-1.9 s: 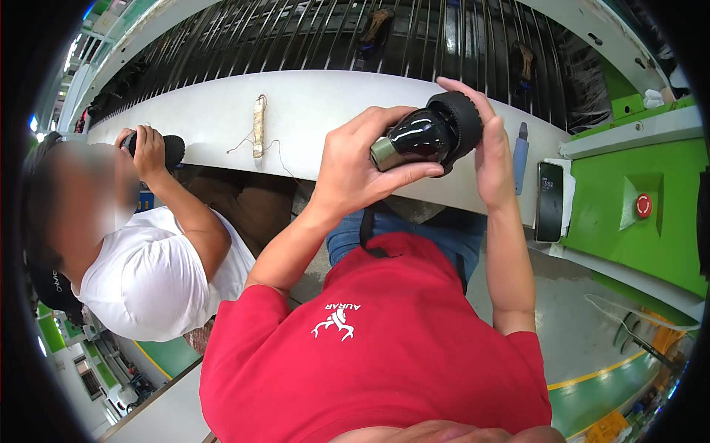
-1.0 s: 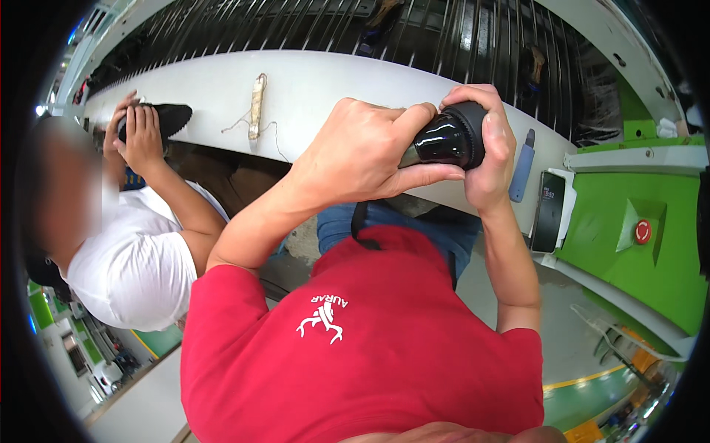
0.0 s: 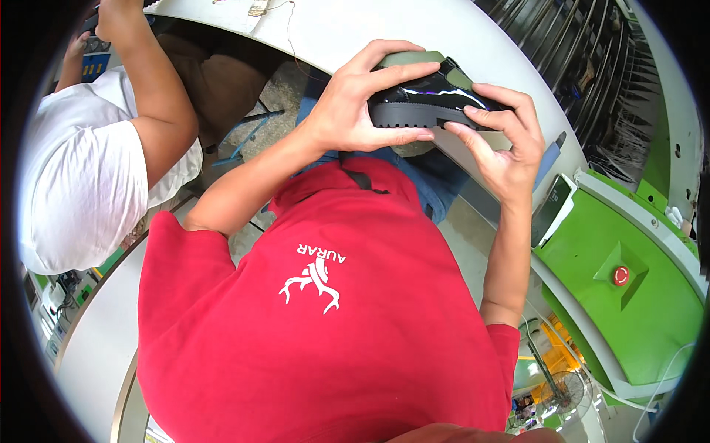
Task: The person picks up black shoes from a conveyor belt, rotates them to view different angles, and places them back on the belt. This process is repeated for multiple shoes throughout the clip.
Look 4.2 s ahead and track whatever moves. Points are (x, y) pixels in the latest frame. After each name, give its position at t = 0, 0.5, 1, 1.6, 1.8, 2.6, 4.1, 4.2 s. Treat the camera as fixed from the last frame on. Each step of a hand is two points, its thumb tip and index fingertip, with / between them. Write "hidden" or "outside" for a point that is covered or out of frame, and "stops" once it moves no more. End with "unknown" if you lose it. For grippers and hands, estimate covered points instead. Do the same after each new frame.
black patent shoe with sole on green last: (430, 97) (482, 105) (410, 79) (404, 92) (408, 91) hidden hidden hidden
left hand: (423, 137)/(439, 69) (446, 121)/(483, 48) (372, 92)/(386, 46) (379, 116)/(372, 66) (388, 86)/(369, 62) (524, 33)/(526, 27) unknown
right hand: (453, 130)/(475, 103) (481, 133)/(576, 72) (426, 122)/(483, 55) (422, 132)/(484, 81) (421, 133)/(482, 88) unknown

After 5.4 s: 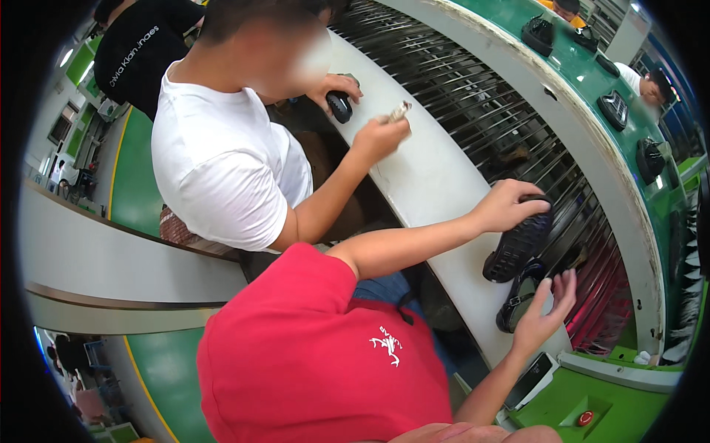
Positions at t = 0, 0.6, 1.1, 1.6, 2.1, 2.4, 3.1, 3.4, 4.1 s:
black patent shoe upper on green last: (521, 297) (527, 295) (532, 294) (529, 308) (519, 304) (517, 304) (519, 309) (542, 322) (544, 323)
black rubber sole: (519, 239) (520, 305) (509, 264) (519, 275) (527, 264) (526, 264) (529, 273) (543, 295) (550, 293)
left hand: (545, 210)/(544, 204) (564, 281)/(563, 272) (539, 227)/(543, 224) (542, 280)/(555, 248) (535, 297)/(553, 254) (533, 295)/(552, 257) (541, 305)/(554, 278) (538, 314)/(553, 283) (531, 304)/(539, 292)
right hand: (546, 282)/(572, 272) (570, 304)/(578, 293) (510, 308)/(543, 302) (485, 326)/(526, 320) (473, 324)/(516, 317) (472, 325)/(515, 316) (474, 322)/(520, 317) (511, 345)/(531, 331) (530, 343)/(543, 329)

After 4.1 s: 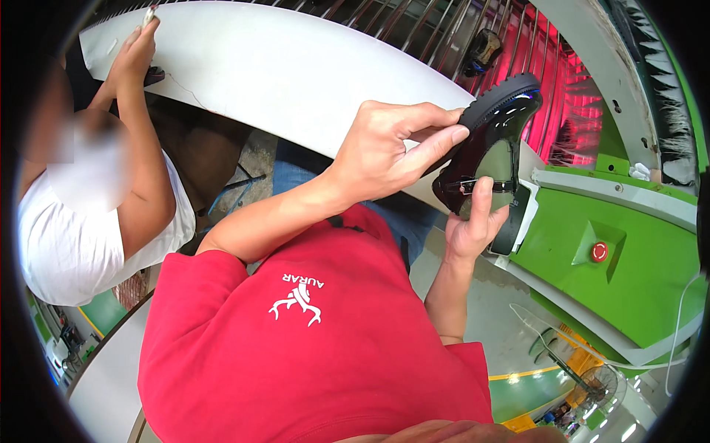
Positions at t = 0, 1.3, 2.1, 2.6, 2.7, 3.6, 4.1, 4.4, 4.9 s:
black patent shoe upper on green last: (488, 157) (423, 165) (433, 126) (442, 132) (441, 133) (363, 142) (361, 148) (374, 148) (407, 130)
black rubber sole: (479, 111) (450, 130) (489, 138) (500, 142) (498, 142) (364, 162) (361, 170) (375, 168) (402, 145)
left hand: (456, 137)/(459, 117) (363, 96)/(384, 97) (447, 160)/(463, 99) (458, 168)/(476, 110) (458, 169)/(475, 109) (337, 193)/(358, 115) (361, 187)/(367, 135) (361, 179)/(374, 131) (373, 146)/(393, 108)
right hand: (486, 182)/(494, 157) (436, 214)/(495, 149) (528, 121)/(481, 98) (531, 132)/(492, 106) (527, 131)/(490, 107) (382, 175)/(393, 147) (387, 177)/(400, 141) (385, 184)/(431, 117) (408, 166)/(465, 83)

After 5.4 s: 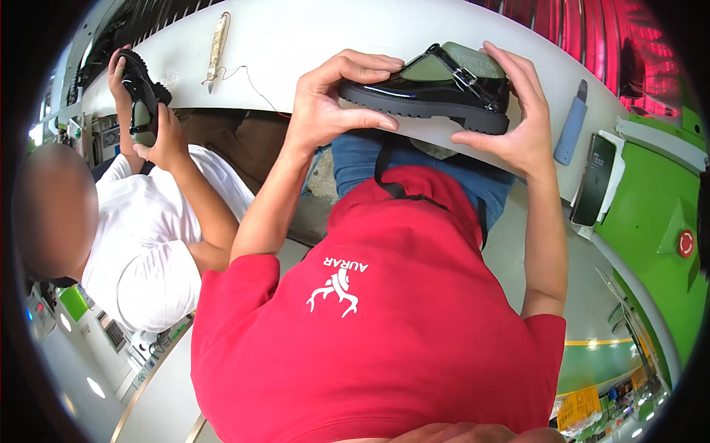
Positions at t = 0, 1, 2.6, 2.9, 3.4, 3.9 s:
black rubber sole: (424, 109) (384, 191) hidden hidden hidden hidden
black patent shoe upper on green last: outside outside (552, 54) hidden (541, 73) (522, 59)
left hand: (389, 128)/(384, 82) (348, 57)/outside unknown

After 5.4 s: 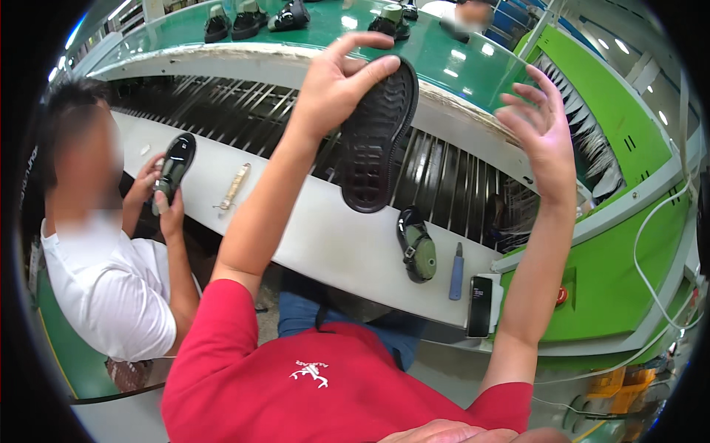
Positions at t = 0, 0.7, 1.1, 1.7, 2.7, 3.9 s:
black rubber sole: (377, 133) (401, 213) (410, 265) (409, 251) (392, 262) (408, 266)
left hand: (394, 67)/(392, 45) (416, 168)/(419, 149) (421, 223)/(416, 210) (417, 222)/(412, 210) (420, 233)/(416, 221) (415, 225)/(412, 214)
right hand: (526, 107)/(534, 70) (416, 180)/(437, 166) (444, 228)/(443, 226) (420, 232)/(446, 216) (523, 154)/(512, 118) (433, 240)/(439, 219)

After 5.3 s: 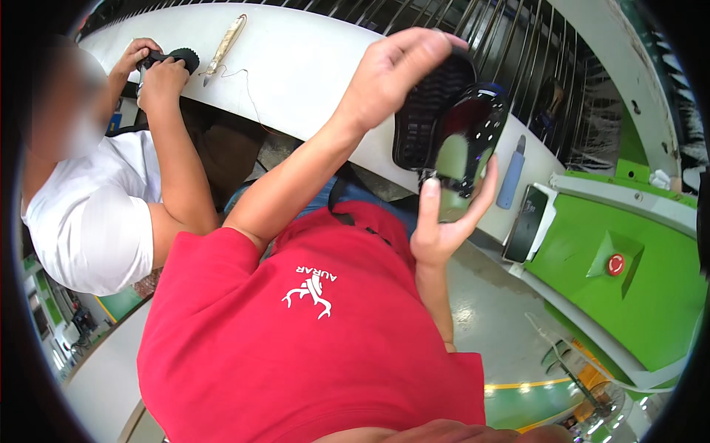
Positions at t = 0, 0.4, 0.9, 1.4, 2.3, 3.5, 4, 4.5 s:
black patent shoe upper on green last: (466, 150) (440, 159) (442, 164) (441, 166) (454, 177) (487, 156) (393, 158) (365, 209)
black rubber sole: (427, 111) (433, 94) (437, 95) (438, 96) (456, 110) (462, 121) (421, 111) (397, 149)
left hand: (443, 44)/(461, 47) (467, 131)/(470, 66) (470, 131)/(472, 73) (469, 131)/(471, 78) (485, 153)/(488, 102) (450, 128)/(454, 112) (372, 105)/(370, 67) (354, 142)/(369, 115)
right hand: (430, 183)/(490, 156) (410, 203)/(475, 166) (407, 203)/(469, 166) (406, 202)/(472, 167) (415, 209)/(486, 178) (484, 191)/(496, 158) (373, 202)/(421, 150) (394, 177)/(403, 150)

